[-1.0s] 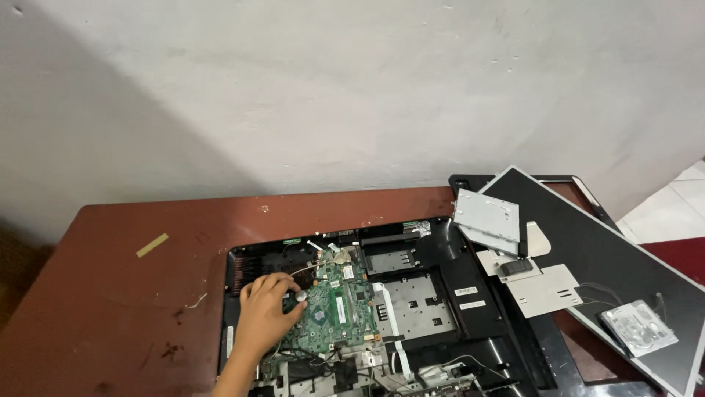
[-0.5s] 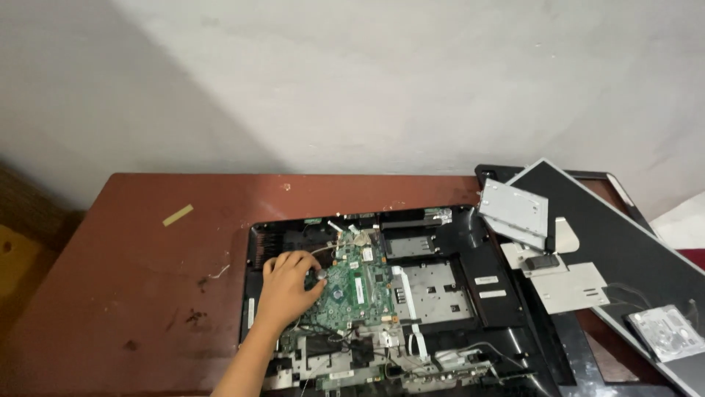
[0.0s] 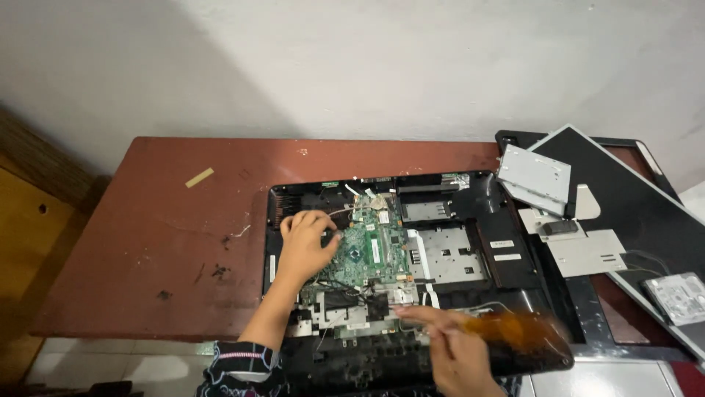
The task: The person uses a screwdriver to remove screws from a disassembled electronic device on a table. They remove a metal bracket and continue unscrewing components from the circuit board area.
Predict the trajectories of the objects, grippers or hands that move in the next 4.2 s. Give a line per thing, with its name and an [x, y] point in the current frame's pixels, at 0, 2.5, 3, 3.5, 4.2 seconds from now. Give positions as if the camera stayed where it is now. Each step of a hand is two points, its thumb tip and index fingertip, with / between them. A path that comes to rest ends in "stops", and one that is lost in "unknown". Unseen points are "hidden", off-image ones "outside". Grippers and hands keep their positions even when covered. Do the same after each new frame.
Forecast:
orange-handled screwdriver: [485, 325] [421, 383] [432, 380] [437, 378] outside
left hand: [338, 235]/[334, 232] outside/[438, 381] unknown

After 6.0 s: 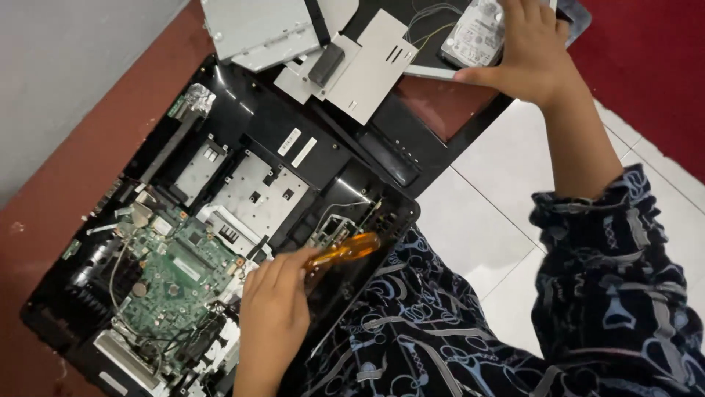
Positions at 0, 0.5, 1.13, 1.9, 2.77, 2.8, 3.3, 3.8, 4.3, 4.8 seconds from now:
orange-handled screwdriver: [331, 256] [125, 304] [122, 163] [128, 160] [122, 164] [123, 163] [129, 161] [134, 157] [132, 161] [99, 189]
hard drive with white label: [479, 33] outside [206, 152] [196, 164] [213, 159] [215, 158] [211, 163] [208, 96] [402, 14] outside
left hand: [295, 279]/[312, 255] [119, 313]/[127, 287] [157, 178]/[126, 189] [159, 168]/[139, 181] [156, 173]/[140, 179] [156, 173]/[140, 179] [162, 173]/[144, 176] [166, 169]/[143, 179] [141, 173]/[137, 180] [106, 193]/[93, 196]
right hand: [461, 74]/outside [463, 52]/outside [208, 141]/[204, 124] [203, 159]/[212, 125] [235, 140]/[221, 119] [237, 139]/[223, 119] [232, 143]/[225, 121] [250, 76]/[247, 63] [440, 20]/[444, 10] [463, 17]/[458, 3]

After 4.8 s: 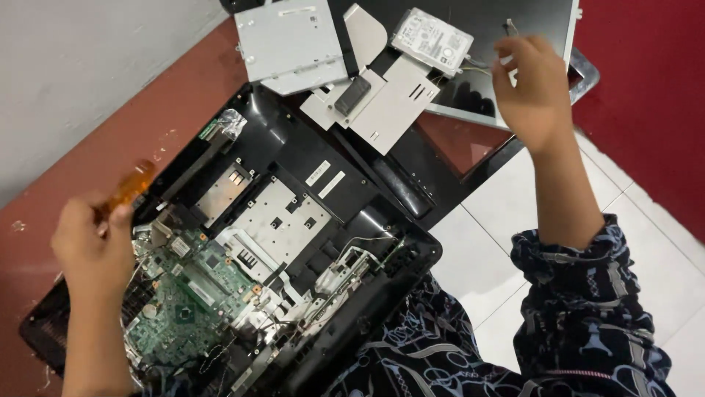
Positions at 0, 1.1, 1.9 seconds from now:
orange-handled screwdriver: [116, 201] outside [245, 176]
left hand: [123, 205]/[109, 207] outside outside
right hand: [495, 64]/[491, 51] [348, 125]/[340, 93] [254, 173]/[256, 165]

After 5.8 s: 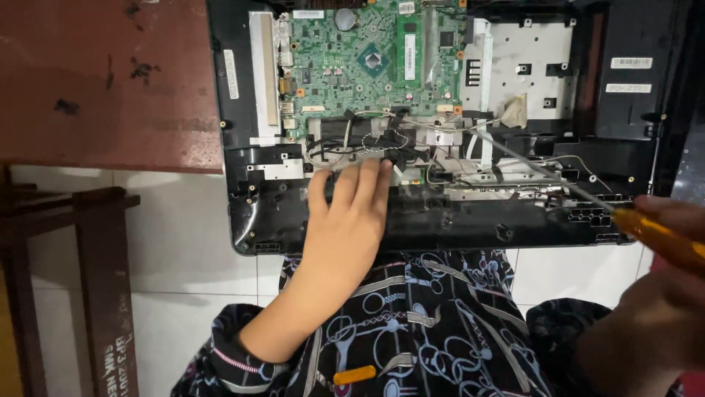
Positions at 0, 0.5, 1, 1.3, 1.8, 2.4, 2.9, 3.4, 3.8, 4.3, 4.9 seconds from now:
orange-handled screwdriver: [628, 218] [610, 213] [659, 179] [696, 186] [643, 128] [282, 46] [132, 62] [102, 58] [87, 74] [102, 53] [102, 61]
left hand: [369, 196]/[383, 163] [390, 226]/[389, 180] [450, 188]/[441, 134] [447, 168]/[415, 97] [429, 186]/[407, 106] [252, 209]/[243, 184] [252, 216]/[243, 183] [244, 219]/[235, 185] [250, 220]/[236, 187] stops
right hand: [688, 256]/[668, 220] [631, 225]/[652, 224] [587, 149]/[563, 150] [619, 150]/[589, 148] outside/[681, 138] [196, 71]/[193, 74] [73, 97]/[91, 101] [43, 92]/[63, 98] [30, 110]/[49, 108] [50, 86]/[59, 87] [49, 90]/[55, 92]

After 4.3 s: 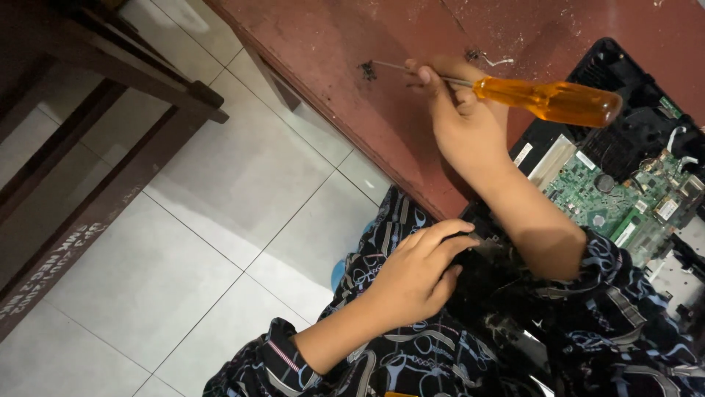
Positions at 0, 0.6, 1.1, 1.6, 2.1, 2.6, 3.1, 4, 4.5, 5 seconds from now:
orange-handled screwdriver: [493, 88] [490, 94] [506, 101] [469, 116] [510, 112] [535, 98] [540, 99] outside outside outside
small black screw: hidden hidden hidden hidden hidden hidden [384, 62] [511, 212] [653, 376] outside
left hand: [453, 268]/[474, 242] [452, 269]/[475, 241] [459, 270]/[476, 245] [465, 265]/[476, 241] [372, 102]/[375, 92] [384, 78]/[387, 60] [379, 72]/[387, 62] [509, 219]/[494, 212] [649, 371]/[651, 374] outside
right hand: [425, 70]/[412, 67] [423, 73]/[413, 72] [430, 74]/[421, 69] [435, 87]/[419, 73] [442, 91]/[422, 78] [471, 75]/[445, 76] [475, 76]/[449, 76] outside/[689, 257] outside outside

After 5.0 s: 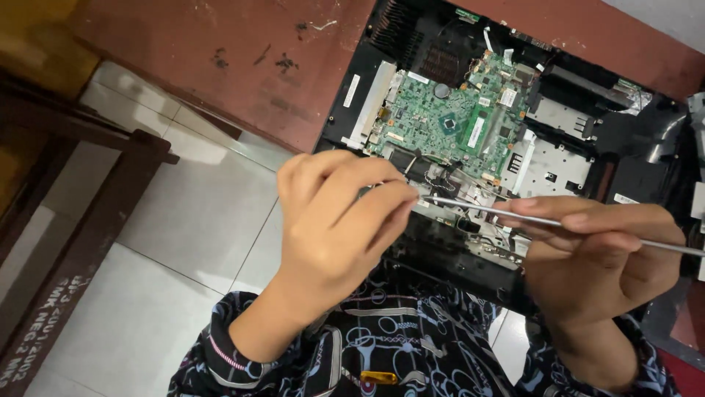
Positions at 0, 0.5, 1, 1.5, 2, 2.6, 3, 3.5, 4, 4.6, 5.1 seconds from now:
orange-handled screwdriver: [617, 237] [616, 225] [612, 229] [572, 222] [603, 224] [623, 206] [509, 177] [568, 124] [561, 85] [471, 95] [453, 113]
small black screw: [422, 197] [432, 201] [436, 204] [446, 205] [477, 207] [441, 200] [394, 192] [442, 147] [427, 114] [368, 130] [362, 137]
left hand: [409, 185]/[407, 194] [417, 188]/[418, 203] [420, 185]/[424, 203] [439, 198]/[441, 203] [470, 204]/[474, 210] [420, 177]/[421, 132] [320, 167]/[326, 150] [332, 156]/[339, 141] [346, 136]/[352, 116] [323, 121]/[316, 95] [318, 114]/[317, 88]
right hand: [613, 235]/[562, 225] [644, 226]/[587, 209] [652, 237]/[596, 220] [668, 226]/[604, 217] [664, 224]/[633, 217] [563, 209]/[543, 201] [446, 180]/[431, 192] [519, 118]/[501, 141] [509, 84]/[497, 96] [411, 109]/[406, 128] [410, 132]/[388, 126]

